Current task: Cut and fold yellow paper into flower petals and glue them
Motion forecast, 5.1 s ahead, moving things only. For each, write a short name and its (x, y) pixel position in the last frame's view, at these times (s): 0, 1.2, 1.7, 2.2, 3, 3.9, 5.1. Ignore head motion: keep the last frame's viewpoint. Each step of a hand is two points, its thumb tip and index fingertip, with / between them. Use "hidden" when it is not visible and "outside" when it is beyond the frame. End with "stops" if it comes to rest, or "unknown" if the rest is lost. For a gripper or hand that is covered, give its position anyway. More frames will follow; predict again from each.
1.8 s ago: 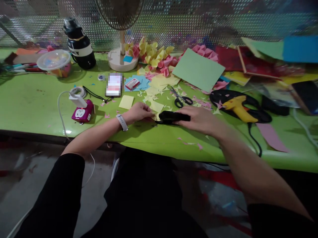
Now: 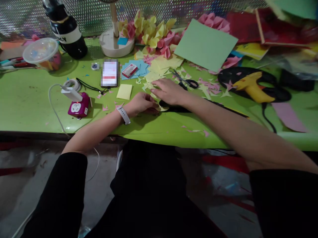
yellow paper flower: (160, 108) (161, 105) (161, 105) (161, 105) (166, 92) (161, 81) (158, 81)
black stapler: (173, 106) (172, 107) (173, 106) (174, 105) (187, 77) (204, 66) (204, 66)
left hand: (161, 107)/(156, 105) (152, 94)/(151, 93) unknown

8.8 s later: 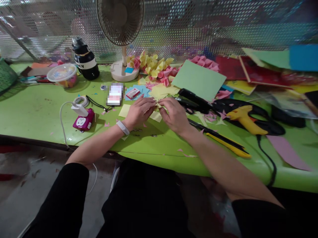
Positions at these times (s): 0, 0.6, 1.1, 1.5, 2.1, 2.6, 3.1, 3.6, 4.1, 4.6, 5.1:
yellow paper flower: (158, 104) (157, 106) (157, 107) (159, 104) (160, 102) (159, 104) (156, 105) (154, 99) (155, 100) (156, 100) (155, 103)
left hand: (154, 108)/(158, 106) (155, 112)/(161, 105) (155, 111)/(160, 102) (155, 108)/(158, 96) (151, 100)/(154, 97) (151, 103)/(153, 99) (152, 104)/(155, 101) (148, 101)/(149, 101) (150, 103)/(149, 102) stops
right hand: (159, 107)/(156, 107) (157, 109)/(151, 104) (159, 109)/(152, 107) (159, 106)/(158, 110) (159, 104)/(157, 105) (160, 107)/(159, 110) (161, 109)/(158, 102) (163, 105)/(161, 96) (164, 102)/(162, 98) (164, 102)/(164, 98) (160, 106)/(160, 102)

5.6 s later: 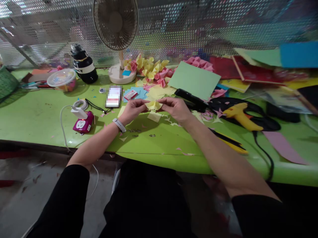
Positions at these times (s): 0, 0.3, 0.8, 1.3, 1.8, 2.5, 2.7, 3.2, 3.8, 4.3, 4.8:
left hand: (150, 105)/(150, 104) (149, 106)/(149, 105) (150, 108)/(150, 107) (150, 112)/(153, 111) (150, 106)/(154, 106) (148, 108)/(151, 111) (149, 110)/(153, 112) (150, 120)/(154, 109) (150, 107)/(150, 111) (149, 109)/(152, 106) (148, 104)/(147, 107)
right hand: (156, 106)/(155, 104) (157, 106)/(157, 104) (154, 110)/(155, 107) (151, 111)/(155, 111) (153, 106)/(153, 108) (152, 110)/(155, 116) (153, 111)/(157, 118) (153, 123)/(146, 114) unknown

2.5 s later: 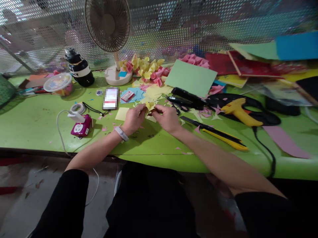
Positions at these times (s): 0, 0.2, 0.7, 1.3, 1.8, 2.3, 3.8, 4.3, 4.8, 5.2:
left hand: (145, 109)/(149, 112) (146, 111)/(151, 112) (147, 121)/(151, 110) (147, 108)/(147, 112) (147, 110)/(150, 107) (145, 105)/(144, 108) (135, 102)/(135, 103) (137, 105)/(136, 106) (136, 103)/(136, 104) (144, 109)/(141, 111)
right hand: (149, 111)/(153, 117) (150, 112)/(155, 118) (151, 123)/(144, 114) unknown

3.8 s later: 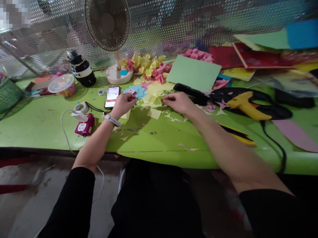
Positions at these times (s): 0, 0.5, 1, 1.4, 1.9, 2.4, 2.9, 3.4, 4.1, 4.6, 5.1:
yellow paper square: (126, 114) (126, 114) (126, 114) (126, 114) (126, 114) (121, 114) (124, 103) (128, 95) (129, 94) (118, 113) (116, 115)
black-handled scissors: (182, 103) (182, 103) (182, 103) (182, 103) (182, 103) (182, 103) (182, 103) (177, 105) (183, 105) (188, 106) (185, 107)
left hand: (137, 100)/(136, 101) (138, 103)/(137, 104) (137, 101)/(137, 102) (146, 107)/(143, 109) unknown
right hand: (160, 102)/(160, 104) (154, 107)/(154, 110) (191, 95)/(192, 96) (169, 114)/(169, 114) (159, 102)/(159, 104) (151, 100)/(150, 102) (216, 116)/(215, 116) (178, 107)/(183, 106) (181, 106)/(180, 105) (196, 110)/(198, 108) (179, 101)/(180, 101)

